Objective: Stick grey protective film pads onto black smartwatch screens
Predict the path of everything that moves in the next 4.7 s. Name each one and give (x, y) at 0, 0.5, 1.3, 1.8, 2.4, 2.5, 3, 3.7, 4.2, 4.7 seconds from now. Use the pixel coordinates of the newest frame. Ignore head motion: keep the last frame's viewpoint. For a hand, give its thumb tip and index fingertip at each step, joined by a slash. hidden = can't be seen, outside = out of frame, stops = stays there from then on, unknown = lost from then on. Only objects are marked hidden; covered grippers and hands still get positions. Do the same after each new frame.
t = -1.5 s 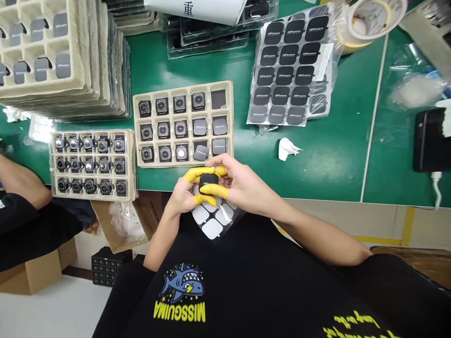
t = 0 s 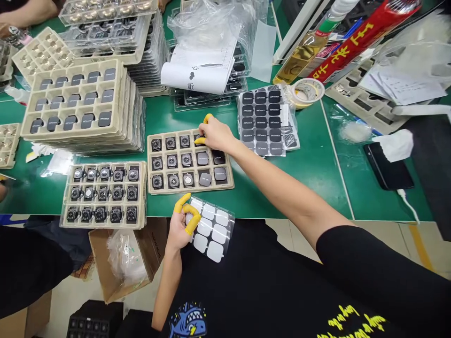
black smartwatch: (199, 139) (196, 144) (209, 245) (197, 233) (202, 220) (201, 217) (209, 203) (210, 197) (209, 193) (221, 186)
clear sheet of film pads: (211, 229) (211, 241) (215, 247) (219, 250) (225, 244) (221, 244) (215, 234) (220, 223) (219, 217) (231, 222)
small white wiping cloth: (274, 172) (274, 172) (274, 172) (274, 172) (274, 172) (274, 172) (274, 172) (274, 172) (274, 172) (255, 189)
left hand: (197, 215)/(189, 195) (200, 223)/(193, 203) (209, 235)/(203, 217) (204, 224)/(208, 222) (223, 227)/(213, 208) (220, 224)/(213, 209) (210, 209)/(198, 193) (211, 204)/(199, 189) (211, 203)/(198, 187) (222, 207)/(212, 184)
right hand: (199, 140)/(200, 135) (198, 142)/(199, 137) (201, 239)/(204, 224) (205, 224)/(203, 212) (209, 213)/(205, 207) (209, 210)/(204, 205) (205, 197)/(201, 197) (377, 102)/(378, 110) (290, 160)/(290, 157) (258, 191)/(253, 183)

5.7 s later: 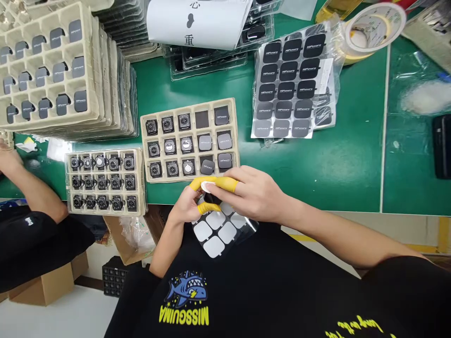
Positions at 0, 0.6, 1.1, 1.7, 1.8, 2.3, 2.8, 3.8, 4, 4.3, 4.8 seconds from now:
black smartwatch: (211, 195) (212, 193) (210, 193) (206, 196) (207, 197) (201, 193) (208, 196) (206, 195) (204, 195) (205, 196) (210, 199)
clear sheet of film pads: (222, 228) (218, 229) (216, 227) (219, 226) (220, 227) (216, 221) (214, 232) (217, 226) (218, 222) (220, 224) (216, 234)
small white wiping cloth: (207, 187) (212, 203) (212, 202) (231, 195) (223, 203) (221, 181) (207, 206) (212, 190) (224, 173) (222, 188) (211, 209)
left hand: (220, 214)/(219, 185) (216, 213)/(215, 184) (214, 216)/(214, 185) (210, 219)/(208, 185) (210, 223)/(211, 186) (208, 213)/(204, 180) (212, 215)/(215, 184) (214, 217)/(208, 182) (212, 217)/(207, 183) (210, 221)/(207, 182) (214, 220)/(215, 188)
right hand: (222, 194)/(205, 193) (220, 206)/(209, 207) (223, 204)/(214, 207) (245, 197)/(227, 198) (239, 204)/(223, 205) (231, 185)/(219, 185) (217, 211)/(205, 209) (223, 195)/(208, 193) (238, 177)/(217, 175) (237, 192)/(214, 193) (223, 217)/(212, 214)

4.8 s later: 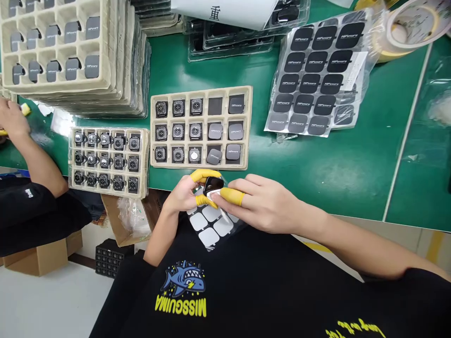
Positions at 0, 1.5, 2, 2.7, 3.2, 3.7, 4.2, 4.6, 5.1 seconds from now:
black smartwatch: (214, 186) (212, 186) (212, 188) (212, 187) (214, 186) (210, 185) (208, 183) (209, 190) (193, 212)
clear sheet of film pads: (215, 220) (219, 217) (222, 214) (222, 211) (221, 218) (231, 204) (243, 188) (239, 184) (268, 164)
small white wiping cloth: (213, 195) (211, 190) (235, 183) (246, 187) (214, 196) (306, 156) (366, 150) stops
left hand: (215, 206)/(219, 176) (214, 210)/(220, 175) (216, 212)/(218, 179) (215, 211)/(218, 177) (218, 209)/(223, 178) (213, 209)/(215, 172) (217, 212)/(211, 167) (213, 219)/(209, 178) (195, 223)/(201, 197)
right hand: (226, 202)/(215, 199) (227, 190)/(207, 191) (249, 186)/(232, 187) (257, 190)/(241, 194) (232, 189)/(211, 195) (312, 163)/(307, 156) (319, 160)/(330, 154) (256, 180)/(253, 173) (283, 183)/(267, 195)

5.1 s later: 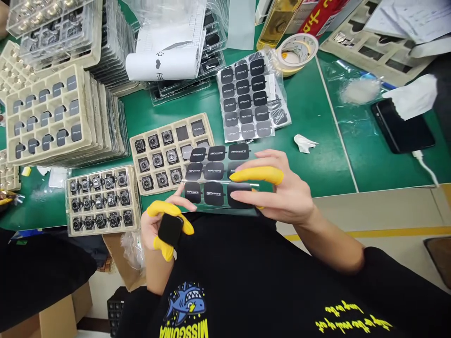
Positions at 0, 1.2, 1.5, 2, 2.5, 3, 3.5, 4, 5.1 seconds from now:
black smartwatch: (170, 230) (198, 230) (190, 233) (176, 219) (178, 209) (186, 219) (187, 214) (178, 202) (189, 201)
clear sheet of film pads: (219, 177) (210, 196) (208, 195) (208, 195) (209, 198) (210, 201) (209, 203) (205, 197) hidden
grey protective film pad: hidden (228, 190) (222, 182) (221, 182) (221, 182) (221, 182) (218, 181) (216, 214) (181, 202)
left hand: (172, 239)/(176, 215) (212, 255)/(208, 220) (204, 257)/(198, 219) (182, 241)/(181, 209) (185, 229)/(183, 199) (201, 241)/(191, 206) (201, 233)/(191, 201) (192, 215)/(182, 191) (207, 218)/(194, 188)
right hand: (240, 187)/(228, 201) (222, 203)/(216, 181) (220, 196)/(224, 182) (218, 194)/(226, 186) (222, 188)/(232, 192) (218, 188)/(225, 186) (227, 180)/(221, 184) (230, 215)/(231, 219) (192, 197)/(196, 197)

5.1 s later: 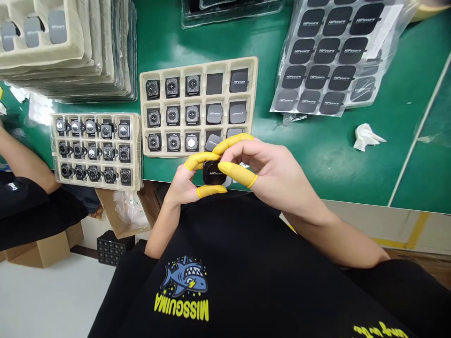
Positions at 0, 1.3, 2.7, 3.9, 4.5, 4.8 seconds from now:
black smartwatch: (214, 174) (212, 174) (214, 83) (210, 80) stops
black smartwatch: (192, 142) (192, 142) hidden (186, 138) (191, 173) (192, 178)
clear sheet of film pads: hidden hidden (205, 188) (191, 175) (198, 189) (202, 197)
grey protective film pad: (214, 174) (212, 174) (214, 83) (210, 80) stops
left hand: (223, 196)/(216, 158) (221, 199)/(213, 159) (186, 186)/(186, 159) (181, 170)/(171, 151) (191, 181)/(190, 166) (190, 185)/(197, 187)
right hand: (218, 168)/(222, 169) (214, 167)/(215, 167) (211, 70)/(215, 72) (180, 147)/(182, 134) (188, 178)/(194, 167) (185, 187)/(191, 176)

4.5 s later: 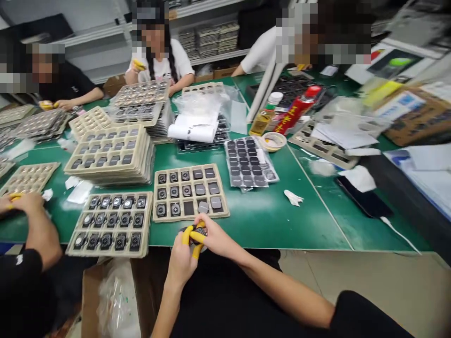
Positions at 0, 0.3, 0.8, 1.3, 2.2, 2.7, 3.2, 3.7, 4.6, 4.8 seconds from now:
black smartwatch: (194, 235) (194, 238) (203, 246) (200, 243) (194, 233) (199, 226) (207, 226) (201, 229) (198, 229) (199, 226)
clear sheet of film pads: (201, 249) (205, 256) (211, 264) (208, 251) (214, 234) (220, 225) (217, 219) (213, 232) (209, 244) (208, 246)
small white wiping cloth: (293, 198) (293, 198) (293, 198) (293, 198) (293, 198) (295, 193) (207, 229) (202, 233) (201, 233) (193, 229)
left hand: (194, 244)/(192, 229) (194, 243)/(200, 248) (213, 261)/(204, 234) (211, 258)/(203, 234) (194, 235)/(188, 221) (199, 233)/(193, 216) (212, 250)/(206, 218) (205, 245)/(202, 220) (201, 247)/(200, 220) (202, 243)/(202, 220)
right hand: (191, 235)/(195, 226) (190, 239)/(194, 233) (200, 243)/(204, 237) (202, 237)/(205, 240) (328, 155)/(335, 159) (296, 199)/(296, 198) (219, 237)/(204, 236) (214, 234)/(197, 234) (214, 233)/(199, 239) (204, 232)/(191, 233)

